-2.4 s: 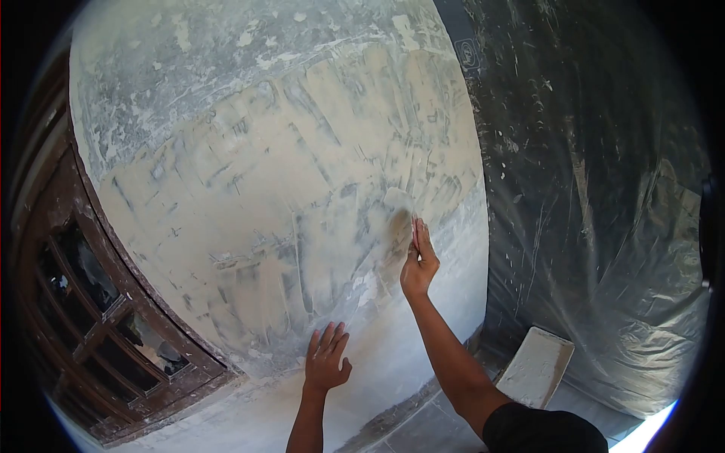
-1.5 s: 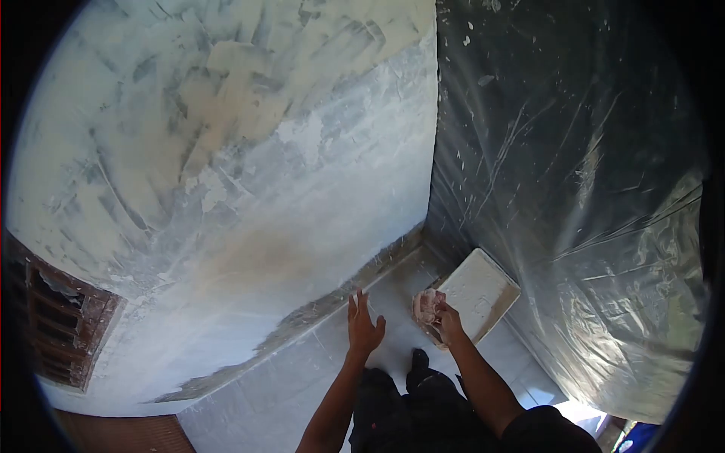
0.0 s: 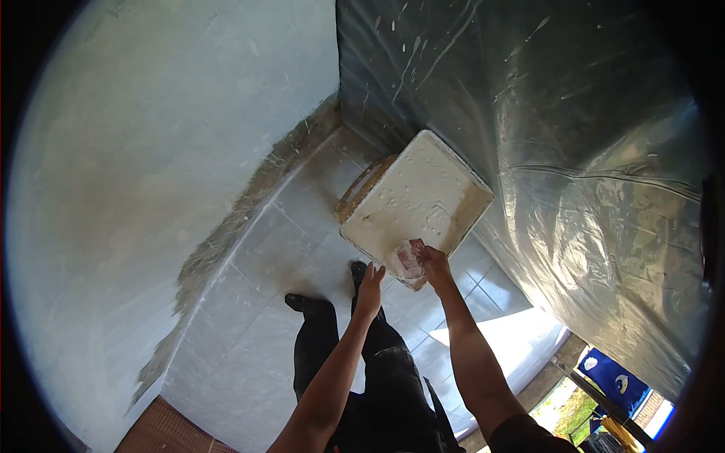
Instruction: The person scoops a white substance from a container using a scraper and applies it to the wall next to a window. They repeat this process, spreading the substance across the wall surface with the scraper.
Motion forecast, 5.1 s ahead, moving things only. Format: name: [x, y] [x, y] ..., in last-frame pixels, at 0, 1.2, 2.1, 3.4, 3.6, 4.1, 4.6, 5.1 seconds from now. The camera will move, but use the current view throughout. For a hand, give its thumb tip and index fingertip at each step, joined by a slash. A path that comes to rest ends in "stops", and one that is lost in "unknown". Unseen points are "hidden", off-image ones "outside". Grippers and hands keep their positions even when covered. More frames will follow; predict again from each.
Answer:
red plaster-smeared scraper: [409, 262] [469, 230] [490, 241] hidden hidden hidden hidden hidden
left hand: [381, 268]/[373, 262] [275, 300]/[269, 259] [365, 231]/[343, 184] unknown
right hand: [416, 258]/[414, 253] [478, 241]/[476, 223] [510, 254]/[502, 216] unknown

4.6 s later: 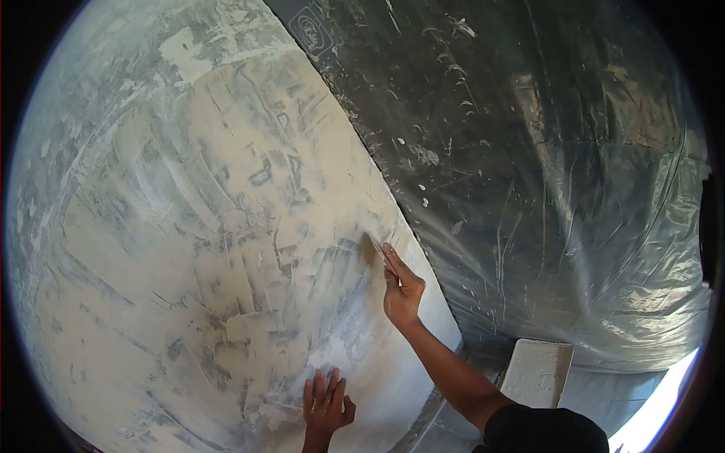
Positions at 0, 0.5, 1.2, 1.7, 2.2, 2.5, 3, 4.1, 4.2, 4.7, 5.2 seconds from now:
red plaster-smeared scraper: [381, 249] [395, 244] [391, 261] [368, 292] [410, 257] [415, 270] [391, 267] [386, 299] [375, 325] [404, 284] [381, 261]
right hand: [388, 266]/[388, 238] [400, 261]/[399, 237] [397, 280]/[397, 255] [381, 320]/[378, 294] [405, 284]/[408, 258] [414, 287]/[418, 268] [395, 286]/[395, 261] [392, 318]/[390, 295] [385, 344]/[379, 322] [409, 301]/[410, 275] [386, 287]/[383, 255]

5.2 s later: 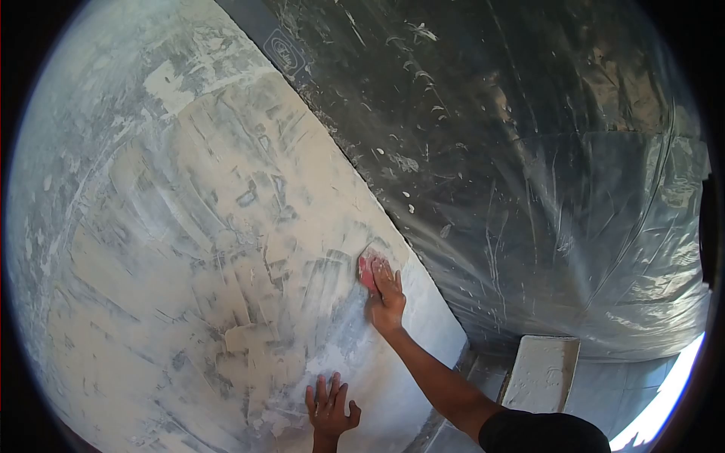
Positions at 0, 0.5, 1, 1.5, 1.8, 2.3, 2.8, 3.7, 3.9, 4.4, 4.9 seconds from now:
red plaster-smeared scraper: [372, 268] [383, 318] [369, 350] [368, 314] [343, 349] [345, 376] [500, 408] [547, 413] stops
left hand: [350, 401]/[342, 387] [350, 403]/[342, 389] [350, 404]/[344, 390] [341, 417]/[343, 405] [337, 421]/[339, 409] [333, 435]/[333, 423] [452, 442]/[445, 428] [528, 422]/[523, 426] unknown
right hand: [379, 294]/[373, 263] [389, 339]/[384, 316] [381, 367]/[371, 349] [377, 330]/[374, 308] [354, 361]/[344, 341] [353, 392]/[344, 374] [507, 413]/[503, 409] [555, 413]/[553, 409] [555, 409]/[551, 404] [552, 412]/[548, 409] [553, 415]/[548, 412]

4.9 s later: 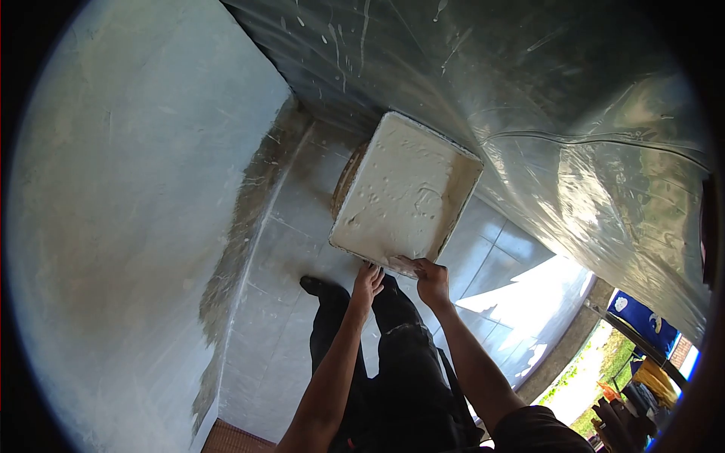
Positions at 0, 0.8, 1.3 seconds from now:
red plaster-smeared scraper: [404, 265] [425, 258] [456, 289]
left hand: [374, 263]/[371, 258] [356, 267]/[343, 259] [288, 285]/[256, 255]
right hand: [421, 271]/[414, 263] [436, 260]/[433, 251] [473, 310]/[451, 252]

